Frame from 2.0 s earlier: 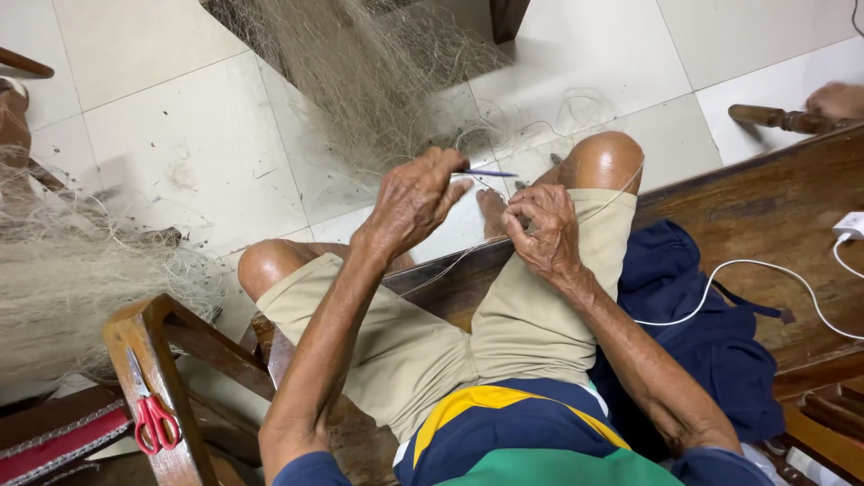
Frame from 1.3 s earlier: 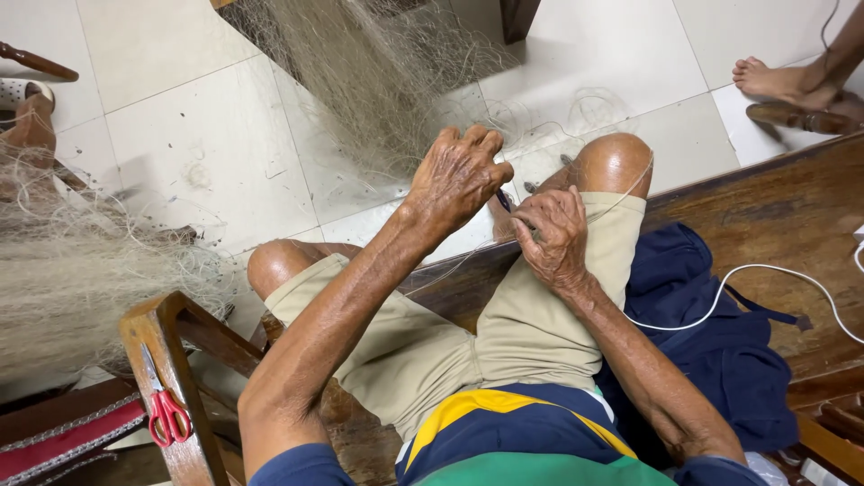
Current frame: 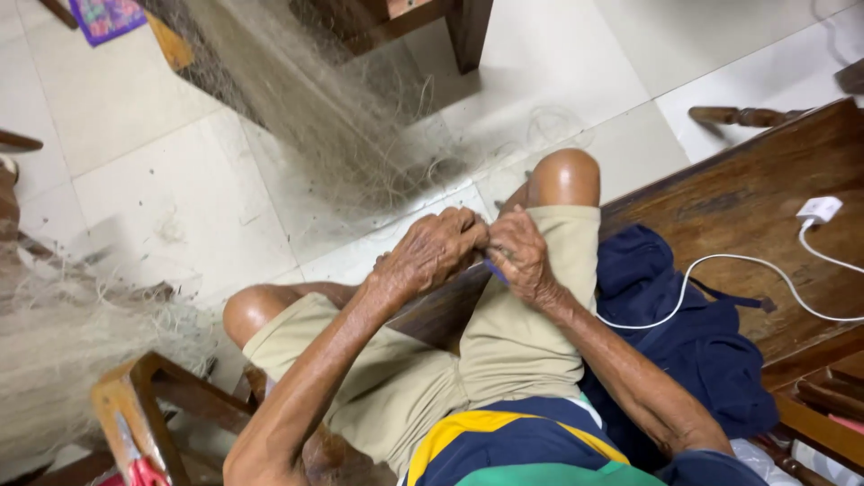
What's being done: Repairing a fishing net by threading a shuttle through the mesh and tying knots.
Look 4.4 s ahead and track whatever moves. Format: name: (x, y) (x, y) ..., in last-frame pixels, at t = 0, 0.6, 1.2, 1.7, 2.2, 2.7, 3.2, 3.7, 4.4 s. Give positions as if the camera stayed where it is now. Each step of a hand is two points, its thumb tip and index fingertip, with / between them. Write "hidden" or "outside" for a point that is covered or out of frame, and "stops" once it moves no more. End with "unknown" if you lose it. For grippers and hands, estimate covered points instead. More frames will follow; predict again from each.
purple netting shuttle: (491, 267) (505, 273) (535, 305) (432, 290) (439, 348) (403, 375) (351, 347) (297, 331) (518, 410)
strand of fishing line: (479, 254) (493, 254) (425, 312) (446, 281) (434, 279) (436, 270) (435, 268) (432, 267) (421, 287)
left hand: (477, 249)/(471, 245) (490, 255)/(482, 253) (524, 289)/(520, 292) (437, 303)/(438, 292) (439, 356)/(453, 351) (408, 378)/(426, 366) (356, 343)/(384, 329) (311, 332)/(345, 316) (521, 419)/(535, 397)
right hand: (481, 246)/(488, 246) (484, 251)/(481, 247) (481, 252)/(494, 245) (451, 268)/(452, 274) (448, 265)/(451, 269) (462, 255)/(461, 257) (472, 250)/(471, 251) (471, 248)/(471, 250) (463, 270)/(464, 250)

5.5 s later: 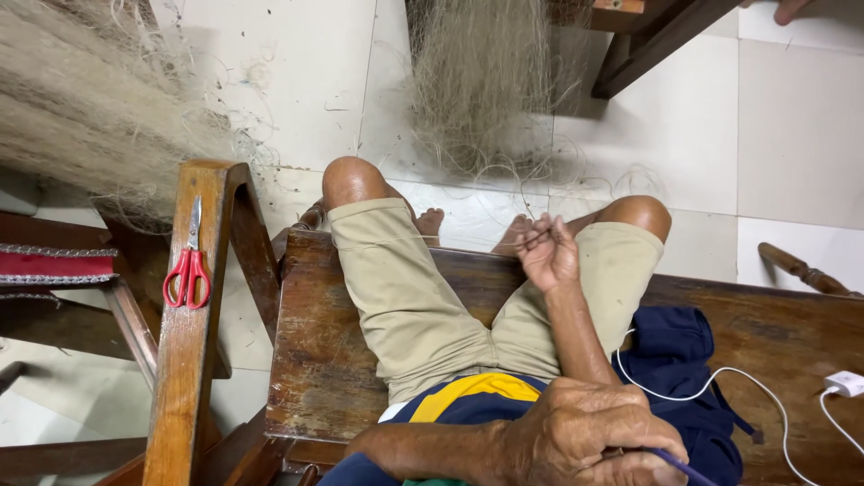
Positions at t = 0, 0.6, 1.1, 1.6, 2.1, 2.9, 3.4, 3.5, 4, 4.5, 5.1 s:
purple netting shuttle: (661, 459) (669, 470) (670, 473) (671, 478) (678, 472) (672, 439) (660, 423) (652, 423) (628, 446) (639, 464) (634, 477)
strand of fishing line: (520, 243) (635, 217) (614, 275) (635, 282) (534, 265) (520, 279) (524, 292) (522, 291) (529, 287) (556, 289) (555, 287)
left hand: (671, 471)/(680, 440) (674, 481)/(691, 457) (661, 480)/(679, 456) (663, 485)/(679, 460) (671, 473)/(669, 450) (672, 441)/(670, 427) (657, 426)/(657, 408) (650, 427)/(650, 409) (622, 446)/(622, 425) (634, 462)/(633, 447) (625, 472)/(633, 455)
right hand: (555, 212)/(545, 219) (702, 185)/(687, 177) (662, 245)/(659, 229) (634, 294)/(653, 286) (453, 245)/(463, 205) (418, 271)/(421, 274) (417, 340)/(398, 318) (434, 349)/(411, 327) (558, 291)/(542, 291) (553, 252)/(544, 258) (555, 241)/(552, 245)

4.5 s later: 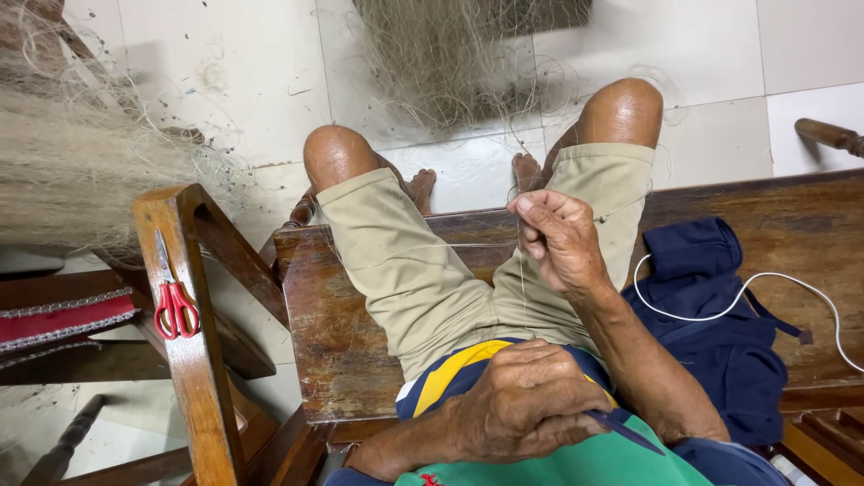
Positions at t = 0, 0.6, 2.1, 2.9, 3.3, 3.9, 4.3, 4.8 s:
purple netting shuttle: (610, 424) (613, 434) (599, 440) (496, 421) (549, 384) (604, 280) (636, 218) (676, 198)
strand of fishing line: (518, 246) (520, 243) (517, 242) (483, 241) (491, 244) (486, 242) (483, 241) (492, 243)
left hand: (601, 425)/(607, 404) (601, 431)/(612, 410) (589, 439)/(603, 423) (495, 417)/(519, 393) (535, 389)/(526, 327) (537, 320)/(529, 285) (505, 269)/(502, 262) (496, 260)/(496, 253)
right hand: (521, 201)/(514, 208) (522, 187)/(521, 193) (517, 188)/(523, 193) (501, 213)/(488, 219) (549, 409)/(531, 357) (615, 283)/(588, 276) (659, 217)/(642, 207) (699, 183)/(689, 171)

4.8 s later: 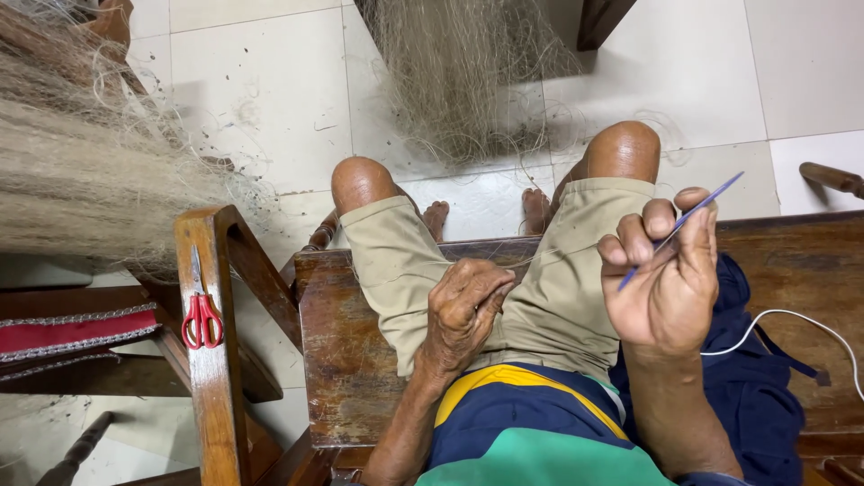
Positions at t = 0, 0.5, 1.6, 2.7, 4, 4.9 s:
purple netting shuttle: (678, 227) (600, 309) (563, 245) (510, 262) (503, 273) (558, 281)
strand of fishing line: (506, 265) (509, 264) (503, 268) (480, 269) (493, 259) (517, 254)
left hand: (510, 281)/(509, 275) (499, 271)/(501, 268) (494, 292)/(497, 280) (467, 268)/(472, 262) (487, 243)/(489, 240) (505, 250)/(507, 247)
right hand: (699, 214)/(689, 202) (608, 328)/(584, 301) (570, 247)/(563, 238) (508, 261)/(511, 253) (508, 317)/(508, 230) (552, 293)/(563, 288)

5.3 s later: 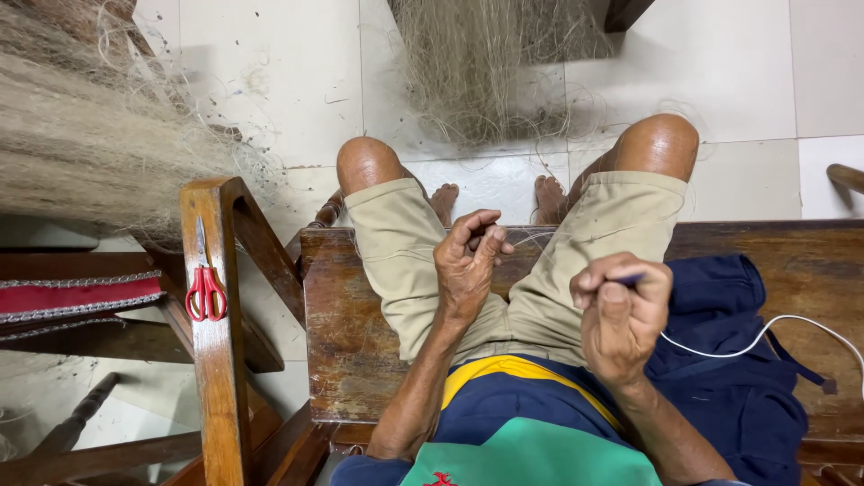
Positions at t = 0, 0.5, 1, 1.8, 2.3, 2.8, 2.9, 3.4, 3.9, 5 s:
purple netting shuttle: (626, 281) (556, 264) (548, 282) (552, 322) (557, 342) (566, 361) (569, 364) (582, 373) (596, 384) (707, 283)
strand of fishing line: (524, 240) (525, 236) (520, 238) (536, 231) stops
left hand: (500, 228)/(498, 214) (506, 217)/(500, 197) (489, 213)/(485, 194) (516, 215)/(527, 202) (534, 219)/(539, 216) (530, 215)/(530, 220) (529, 215)/(528, 222) (529, 216)/(526, 226) (522, 213)/(519, 224) (513, 225)/(463, 179)
right hand: (617, 281)/(617, 278) (552, 265)/(539, 265) (537, 291)/(533, 285) (537, 334)/(539, 330) (543, 351)/(542, 348) (549, 365)/(544, 364) (551, 367)/(545, 366) (561, 374)/(558, 368) (578, 374)/(579, 366) (679, 277)/(684, 269)

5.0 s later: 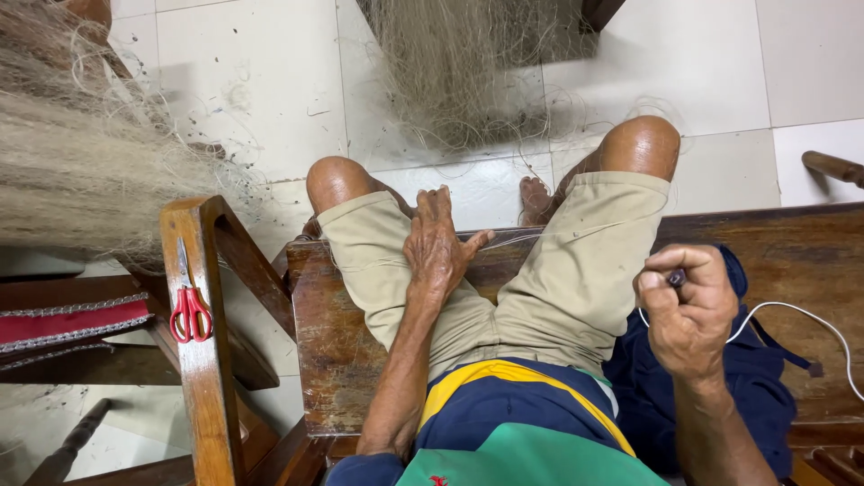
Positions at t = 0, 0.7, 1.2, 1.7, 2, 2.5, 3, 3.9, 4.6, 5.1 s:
purple netting shuttle: (676, 278) (539, 163) (573, 160) (562, 170) (561, 195) (569, 211) (573, 208) (565, 256) (588, 300) (613, 295)
red-handled scissors: (188, 297) (188, 297) (188, 297) (188, 297) (188, 297) (188, 297) (184, 285) (547, 261) (565, 305) (506, 299)
strand of fishing line: (513, 239) (502, 247) (499, 234) (500, 234) (501, 239) (485, 239) (485, 239) (480, 239) (502, 233) (496, 234)
left hand: (492, 231)/(441, 188) (451, 249)/(399, 191) (438, 254)/(380, 192) (443, 251)/(390, 189) (449, 247)/(406, 195) (292, 279)/(243, 266) (209, 293)/(155, 289) (548, 302)/(542, 260) (556, 321)/(555, 281) (510, 336)/(518, 295)
right hand: (650, 274)/(655, 265) (532, 170)/(525, 156) (552, 153)/(561, 134) (539, 176)/(543, 137) (531, 203)/(528, 165) (543, 219)/(536, 190) (545, 215)/(539, 190) (541, 257)/(536, 246) (566, 297)/(558, 292) (577, 296)/(578, 267)

